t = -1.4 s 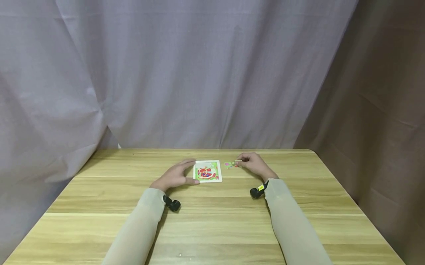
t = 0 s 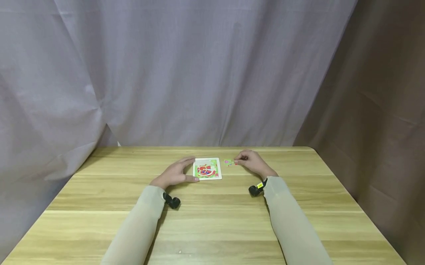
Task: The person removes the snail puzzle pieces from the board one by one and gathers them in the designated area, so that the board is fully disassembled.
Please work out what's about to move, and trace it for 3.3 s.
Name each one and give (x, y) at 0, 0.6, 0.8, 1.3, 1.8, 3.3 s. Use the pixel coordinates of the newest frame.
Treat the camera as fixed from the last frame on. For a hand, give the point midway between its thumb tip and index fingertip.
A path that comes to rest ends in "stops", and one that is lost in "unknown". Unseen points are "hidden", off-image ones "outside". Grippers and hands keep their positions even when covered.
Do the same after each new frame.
right hand: (242, 161) (242, 161) (242, 161) (242, 157) (241, 158) (217, 161)

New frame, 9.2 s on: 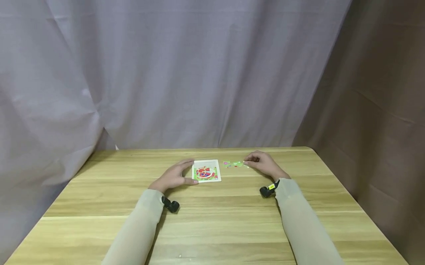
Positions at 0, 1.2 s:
right hand: (251, 161) (229, 159)

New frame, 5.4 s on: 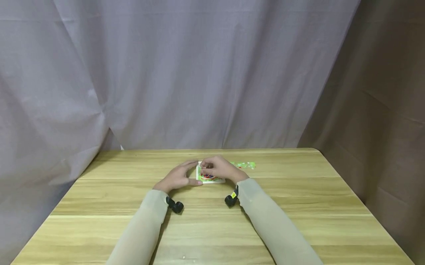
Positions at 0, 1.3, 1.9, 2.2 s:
green and red edge puzzle piece: (204, 169) (231, 173) stops
right hand: (208, 170) (237, 172) stops

